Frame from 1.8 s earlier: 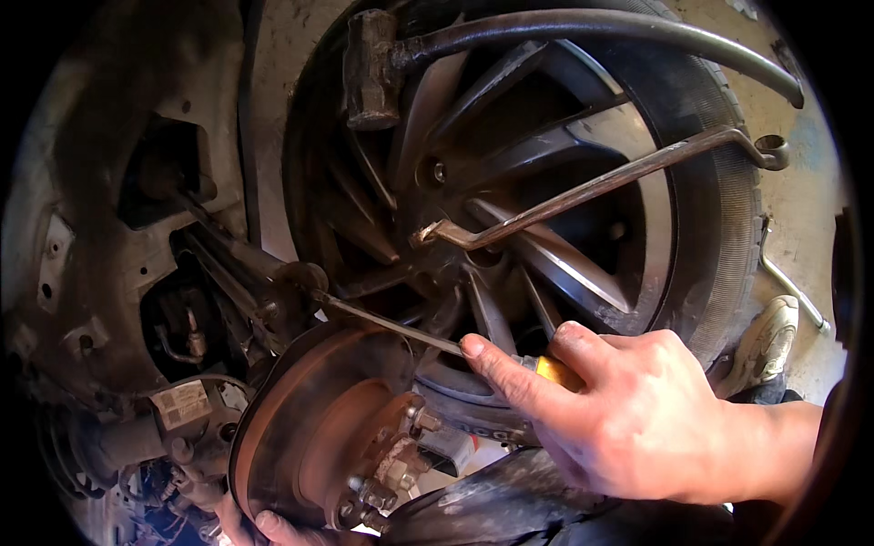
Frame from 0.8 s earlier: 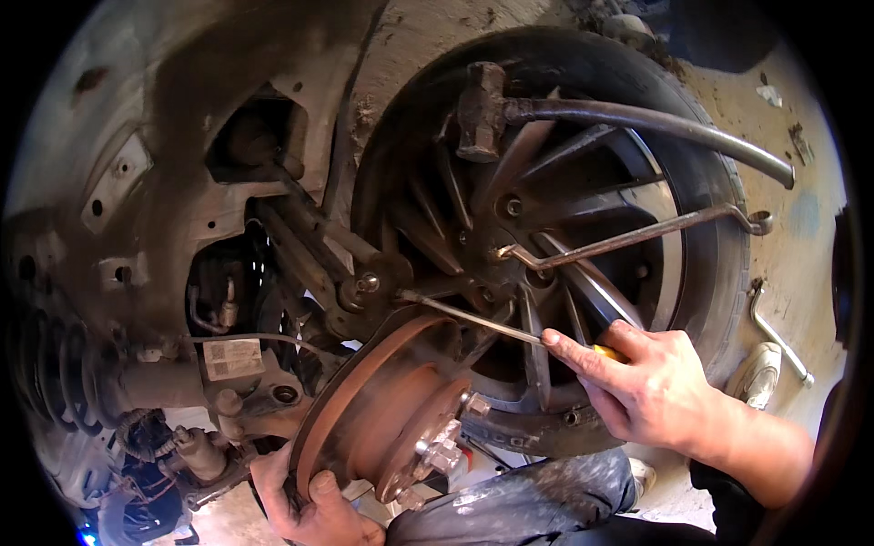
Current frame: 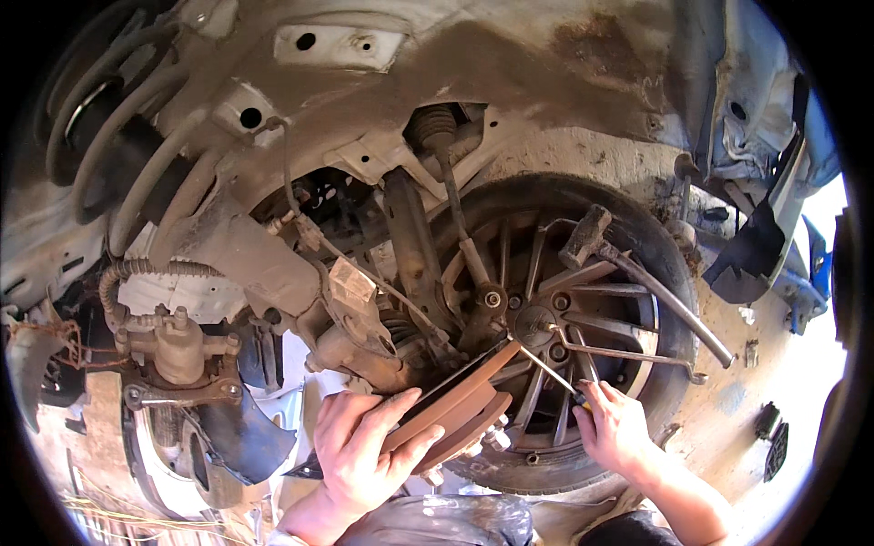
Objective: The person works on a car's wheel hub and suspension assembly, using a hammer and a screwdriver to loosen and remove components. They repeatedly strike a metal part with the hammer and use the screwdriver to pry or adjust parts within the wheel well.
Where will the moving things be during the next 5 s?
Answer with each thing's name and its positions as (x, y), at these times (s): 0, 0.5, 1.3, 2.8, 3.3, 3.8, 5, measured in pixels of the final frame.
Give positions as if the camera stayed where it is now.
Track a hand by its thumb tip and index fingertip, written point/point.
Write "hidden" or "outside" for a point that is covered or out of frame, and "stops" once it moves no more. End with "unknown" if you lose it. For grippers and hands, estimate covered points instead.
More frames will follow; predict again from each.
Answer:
yellow-handled screwdriver: (563, 382) (560, 344) (547, 333) (510, 259) (527, 259) (514, 259) (527, 260)
rusty brake disc and hub assembly: (451, 407) (458, 407) (454, 406) (464, 404) (472, 401) stops
right hand: (581, 413)/(586, 387) (575, 370)/(575, 349) (559, 350)/(568, 337) (535, 274)/(541, 254) (571, 265)/(570, 252) (522, 259)/(575, 255) (534, 249)/(587, 252)

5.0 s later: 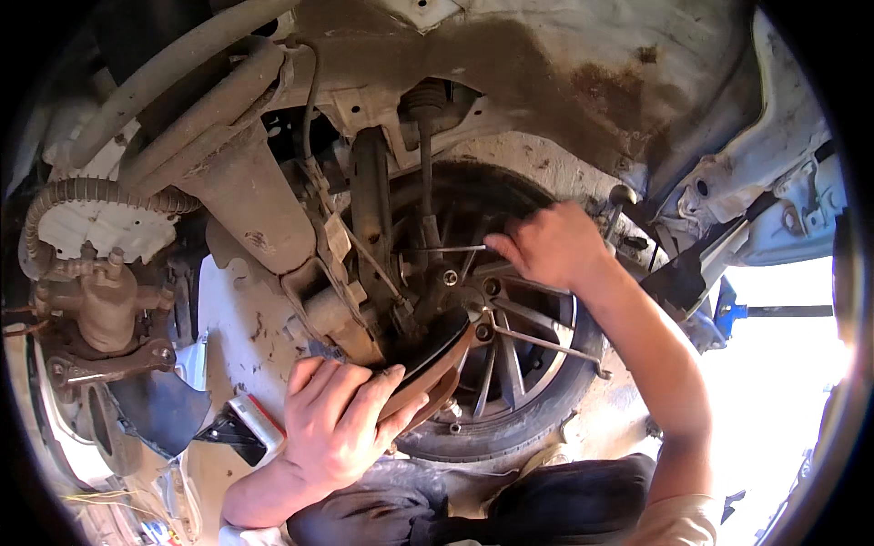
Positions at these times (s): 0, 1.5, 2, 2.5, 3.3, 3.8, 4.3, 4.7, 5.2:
yellow-handled screwdriver: (478, 247) (462, 200) (479, 198) (472, 201) (470, 201) (474, 201) stops
metal-handled sledge hammer: hidden (539, 270) (502, 301) (503, 314) (522, 328) (504, 322) (495, 325) stops
rusty brake disc and hub assembly: (430, 375) (407, 378) stops
left hand: (415, 401)/(391, 374) (556, 173)/(517, 188) (570, 170)/(525, 193) (570, 174)/(523, 197) (555, 168)/(527, 184) stops
right hand: (490, 239)/(532, 252) (548, 296)/(561, 284) (521, 322)/(529, 318) (521, 330)/(533, 326) (546, 341)/(546, 353) (518, 336)/(522, 345) (497, 334)/(509, 347) stops

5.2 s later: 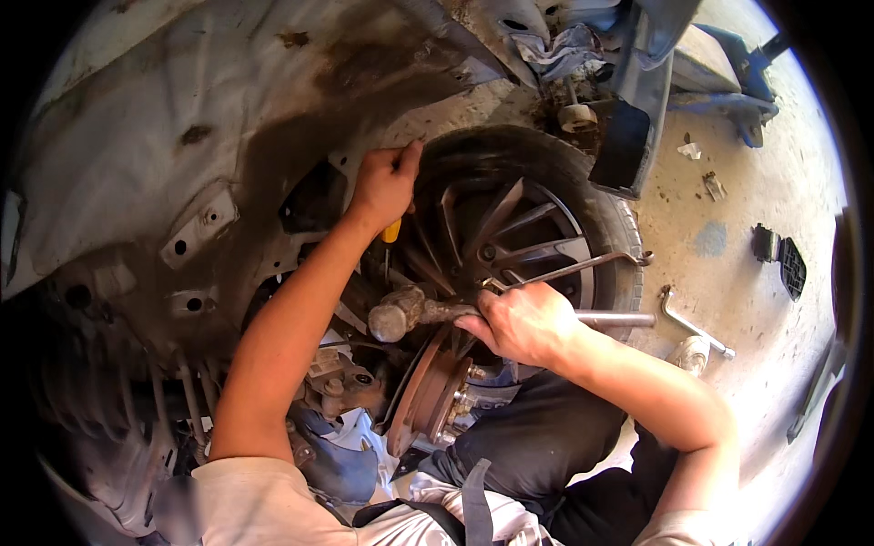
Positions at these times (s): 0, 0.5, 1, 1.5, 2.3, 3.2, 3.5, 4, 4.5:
metal-handled sledge hammer: (464, 313) (469, 300) (456, 312) (461, 313) (466, 311) (528, 281) (536, 287) (649, 322) (711, 301)
left hand: (421, 140)/(412, 181) (420, 142)/(411, 182) (422, 142)/(411, 181) (424, 139)/(414, 177) (431, 139)/(421, 178) (426, 139)/(420, 178) (423, 140)/(416, 179) (410, 137)/(411, 164) (417, 126)/(411, 151)
right hand: (462, 326)/(498, 318) (463, 316)/(500, 311) (454, 325)/(491, 317) (459, 325)/(497, 318) (459, 324)/(497, 318) (527, 285)/(553, 300) (542, 295)/(567, 310) (639, 334)/(662, 337) (706, 314)/(716, 327)

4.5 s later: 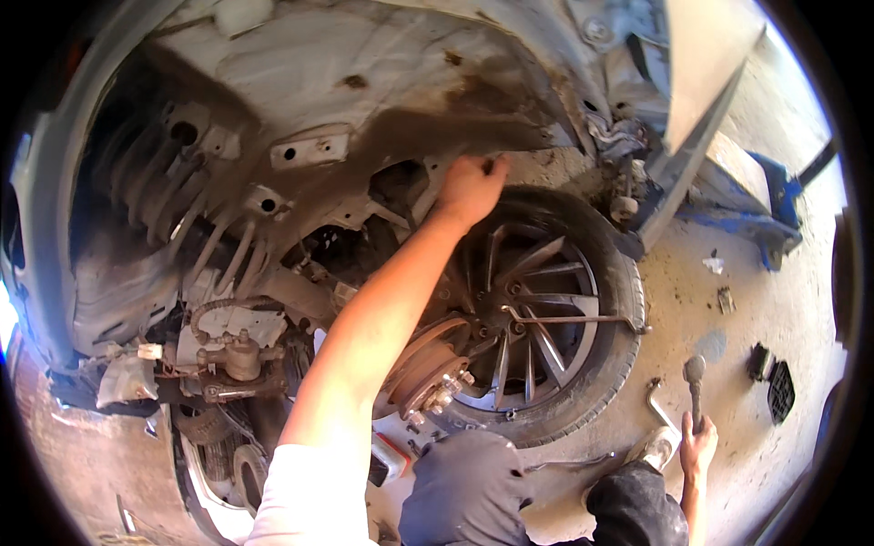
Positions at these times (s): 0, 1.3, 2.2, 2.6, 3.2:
rusty brake disc and hub assembly: (426, 369) (426, 369) (458, 404) (447, 409) (431, 393)
left hand: (510, 156)/(496, 175) (501, 459)/(488, 463) (423, 431)/(430, 431) (337, 407)/(344, 400) (374, 425)/(338, 389)
right hand: (688, 414)/(694, 432) (633, 325)/(637, 295) (588, 302)/(595, 259) stops

